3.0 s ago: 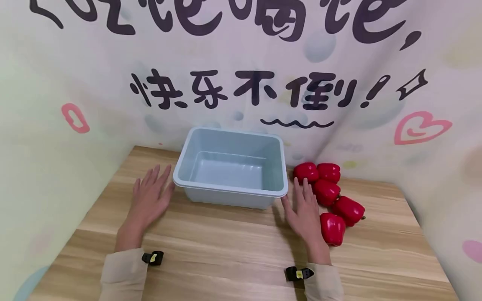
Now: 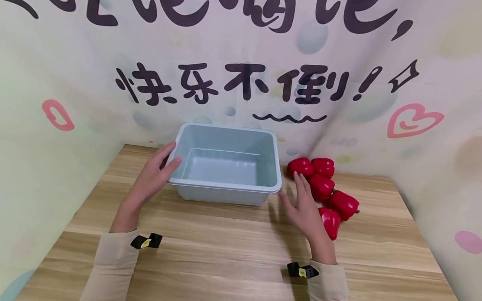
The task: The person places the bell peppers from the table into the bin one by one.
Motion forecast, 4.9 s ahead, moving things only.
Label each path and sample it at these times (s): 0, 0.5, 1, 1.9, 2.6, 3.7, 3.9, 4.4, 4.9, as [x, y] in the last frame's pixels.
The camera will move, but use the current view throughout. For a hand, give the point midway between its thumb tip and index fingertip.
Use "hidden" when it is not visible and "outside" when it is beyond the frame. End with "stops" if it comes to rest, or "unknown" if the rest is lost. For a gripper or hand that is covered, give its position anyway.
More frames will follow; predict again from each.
left hand: [178, 149] [182, 151] [182, 155] stops
right hand: [286, 183] [289, 183] [295, 183] [303, 191] [311, 199] [338, 221] stops

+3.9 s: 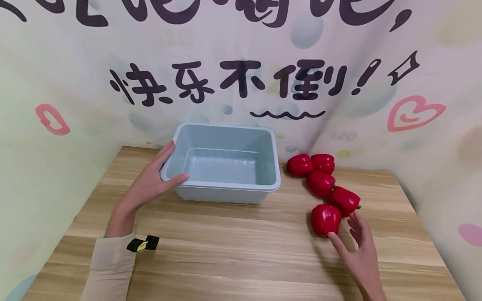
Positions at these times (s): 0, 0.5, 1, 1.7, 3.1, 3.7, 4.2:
red bell pepper: [326, 220] [326, 220] [326, 220] [324, 219] [319, 213] [315, 209] [313, 206]
right hand: [340, 220] [339, 220] [336, 221] [330, 218] [319, 207] [316, 205] [315, 201]

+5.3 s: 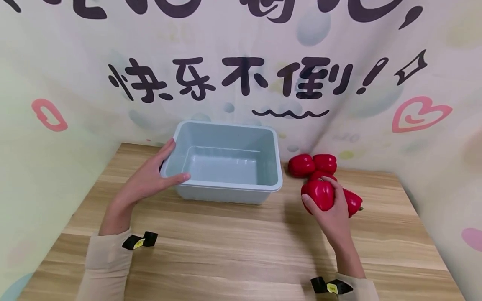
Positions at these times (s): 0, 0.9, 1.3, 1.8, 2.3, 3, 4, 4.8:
red bell pepper: [318, 195] [309, 171] [306, 169] [301, 170] [299, 172] [301, 171] [288, 164] [277, 164]
right hand: [313, 186] [301, 168] [298, 165] [293, 165] [292, 166] [290, 165] [279, 159] [269, 161]

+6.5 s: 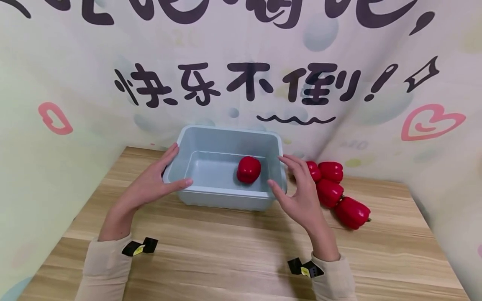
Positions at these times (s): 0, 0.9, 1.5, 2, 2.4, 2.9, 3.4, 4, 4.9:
right hand: [273, 172] [306, 185] [341, 213] [360, 216] [358, 218] [359, 215] [359, 214] [354, 207] [350, 202]

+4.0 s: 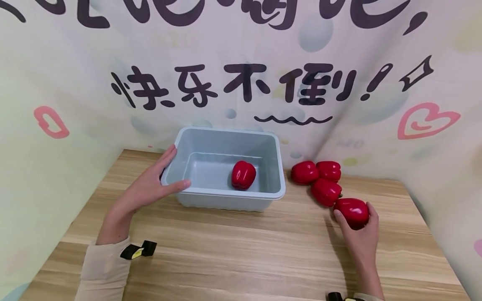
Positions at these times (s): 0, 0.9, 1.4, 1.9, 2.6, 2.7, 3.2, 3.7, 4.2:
red bell pepper: [352, 212] [351, 208] [350, 207] [351, 207] [360, 205] [361, 205] [361, 201] [356, 190] [338, 182]
right hand: [352, 206] [348, 201] [348, 199] [345, 200] [354, 199] [355, 198] [354, 192] [347, 182] [330, 174]

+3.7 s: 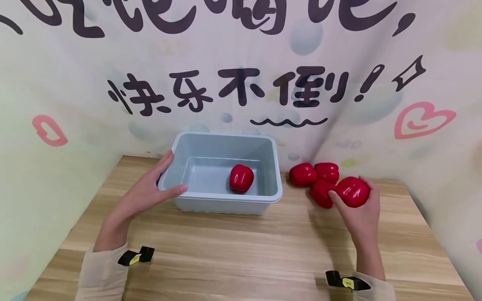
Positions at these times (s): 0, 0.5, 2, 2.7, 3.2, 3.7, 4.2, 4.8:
red bell pepper: [352, 191] [334, 183] [314, 186] [312, 185] [305, 187] [295, 188] [294, 187] [291, 185]
right hand: [345, 183] [326, 176] [306, 181] [304, 181] [295, 184] [287, 186] [286, 183] [284, 182]

